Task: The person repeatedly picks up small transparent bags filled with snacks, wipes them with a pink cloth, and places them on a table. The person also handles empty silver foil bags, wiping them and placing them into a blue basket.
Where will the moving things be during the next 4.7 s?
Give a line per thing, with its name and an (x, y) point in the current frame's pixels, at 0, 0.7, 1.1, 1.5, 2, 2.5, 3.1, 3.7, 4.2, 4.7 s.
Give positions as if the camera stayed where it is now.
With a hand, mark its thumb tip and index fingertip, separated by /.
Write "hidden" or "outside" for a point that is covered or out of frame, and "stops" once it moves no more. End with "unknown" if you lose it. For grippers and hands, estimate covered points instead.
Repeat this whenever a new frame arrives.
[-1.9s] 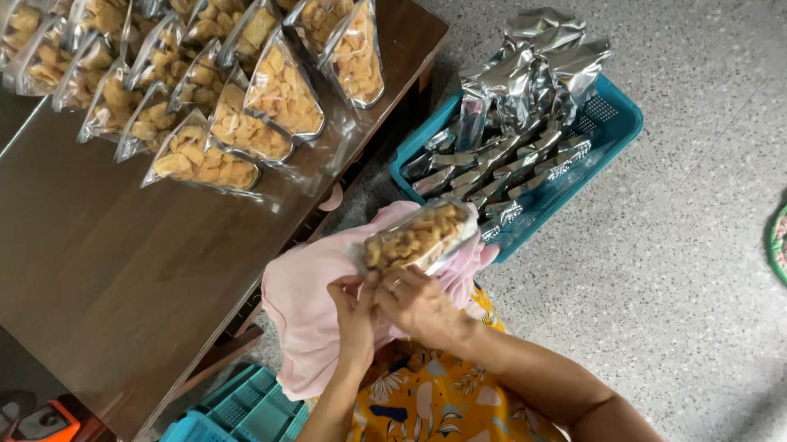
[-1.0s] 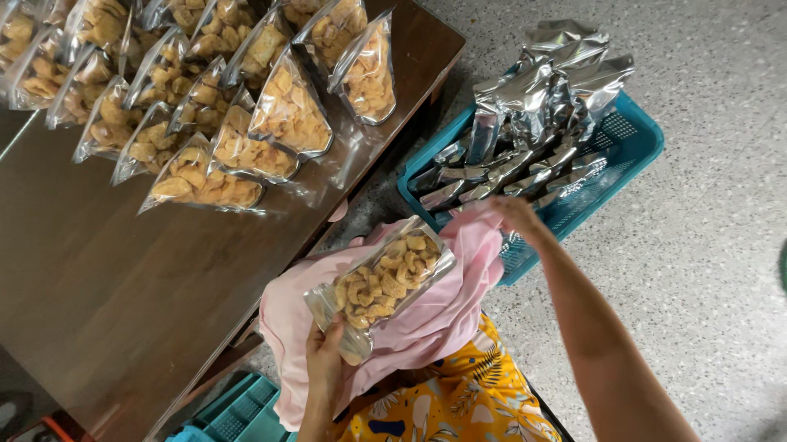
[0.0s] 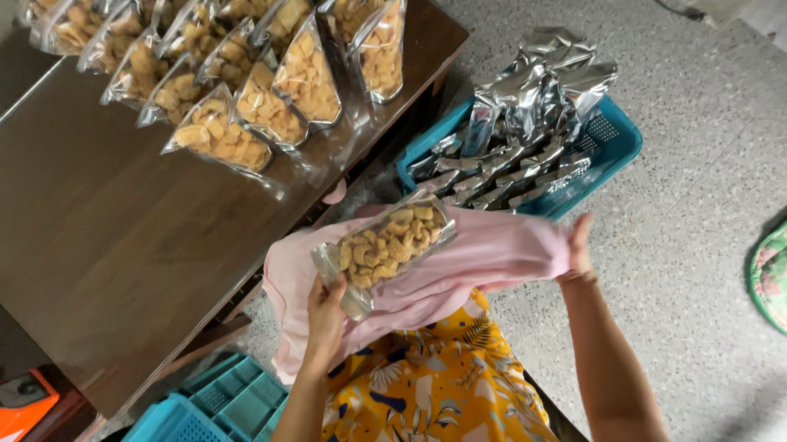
clear-front foil snack bag: (387, 246) (392, 235) (371, 228) (388, 250) (395, 239) (395, 237) (346, 283) (378, 235) (356, 261) (385, 244)
pink cloth: (437, 270) (369, 319) (343, 313) (376, 321) (375, 313) (346, 316) (323, 358) (349, 330) (362, 316) (331, 335)
left hand: (340, 276)/(343, 264) (347, 267)/(347, 258) (358, 269)/(364, 261) (363, 266)/(363, 272) (360, 256)/(360, 270) (273, 277)/(259, 266) (287, 304)/(268, 300) (334, 265)/(334, 253) (341, 267)/(348, 267) (346, 262)/(354, 261)
right hand: (578, 218)/(518, 221) (560, 235)/(513, 229) (398, 302)/(400, 236) (409, 231)/(406, 219) (411, 208)/(439, 227) (411, 214)/(437, 223) (372, 237)/(382, 233) (615, 210)/(561, 207) (365, 244)/(383, 226) (447, 255)/(451, 223)

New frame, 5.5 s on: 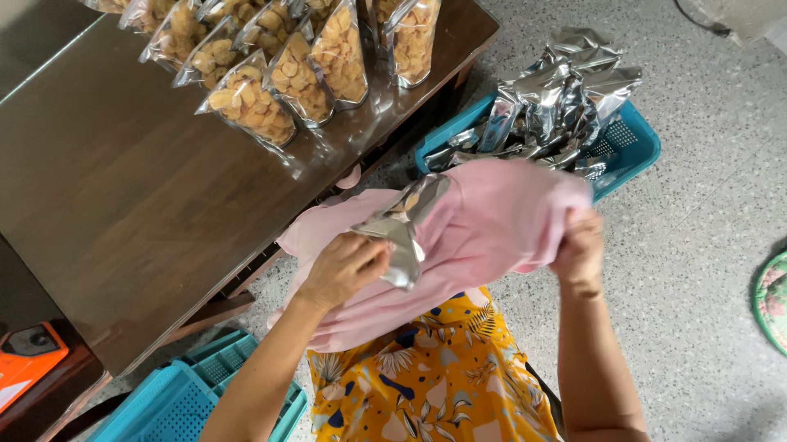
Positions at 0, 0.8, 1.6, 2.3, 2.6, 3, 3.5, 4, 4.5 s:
clear-front foil snack bag: (403, 223) (399, 232) (371, 239) (410, 238) (405, 241) (408, 246) stops
pink cloth: (455, 246) (454, 247) (439, 253) (408, 289) (408, 292) (407, 296) (406, 297) (417, 286) (408, 292)
left hand: (383, 261)/(384, 261) (374, 268)/(380, 270) (362, 236)/(366, 239) (425, 184)/(428, 178) (428, 183)/(428, 186) (420, 189)/(419, 187) (412, 188)/(411, 186) (445, 189)/(416, 181) (433, 191)/(423, 180)
right hand: (567, 216)/(544, 199) (548, 188)/(510, 174) (545, 174)/(514, 173) (462, 214)/(472, 226) (432, 181)/(441, 185) (461, 231)/(464, 235) (445, 223)/(453, 225) (521, 212)/(514, 199) (446, 214)/(454, 196)

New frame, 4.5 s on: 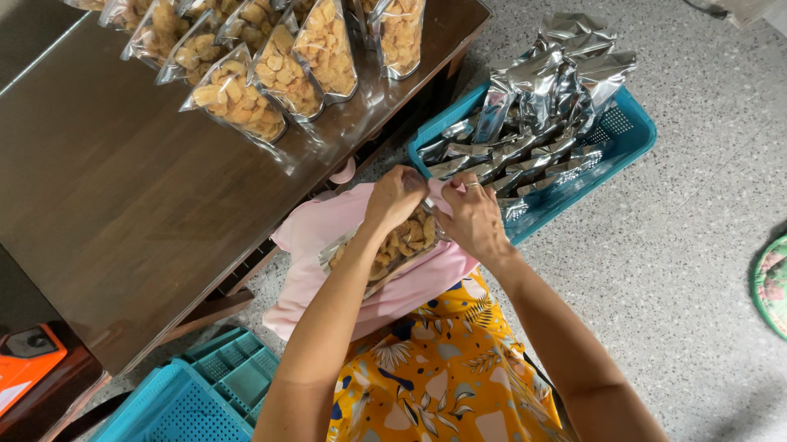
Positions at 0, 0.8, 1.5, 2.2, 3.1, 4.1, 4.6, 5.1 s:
clear-front foil snack bag: (400, 246) (398, 248) (400, 250) (398, 243) (271, 278) (22, 42) (38, 6) (38, 6)
pink cloth: (400, 290) (398, 298) (398, 299) (401, 295) (395, 274) stops
left hand: (423, 186)/(413, 175) (408, 186)/(409, 183) (411, 185)/(410, 186) (414, 182)/(411, 186) (240, 238)/(246, 230) outside (283, 58)/(279, 34) (441, 144)/(447, 146)
right hand: (437, 210)/(445, 191) (426, 193)/(422, 187) (422, 192)/(418, 176) (455, 240)/(451, 231) (294, 217)/(290, 208) outside (331, 50)/(323, 30) (542, 96)/(531, 74)

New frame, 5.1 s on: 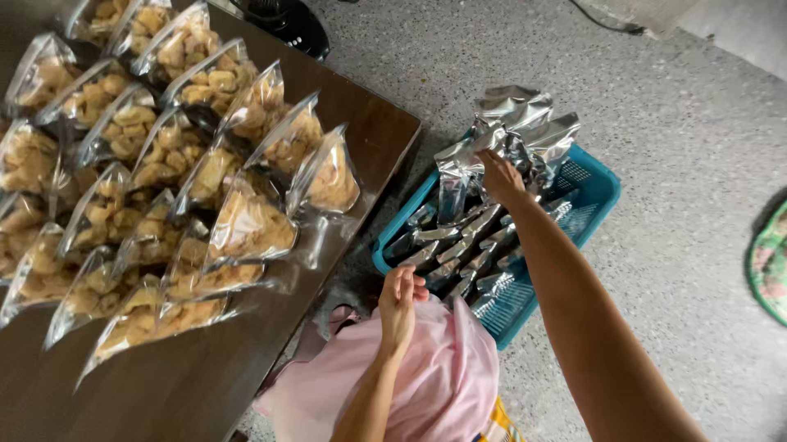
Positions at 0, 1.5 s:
clear-front foil snack bag: (486, 153) (352, 413)
left hand: (409, 274)/(416, 269) outside/(311, 421)
right hand: (493, 174)/(475, 155) (424, 417)/(414, 418)

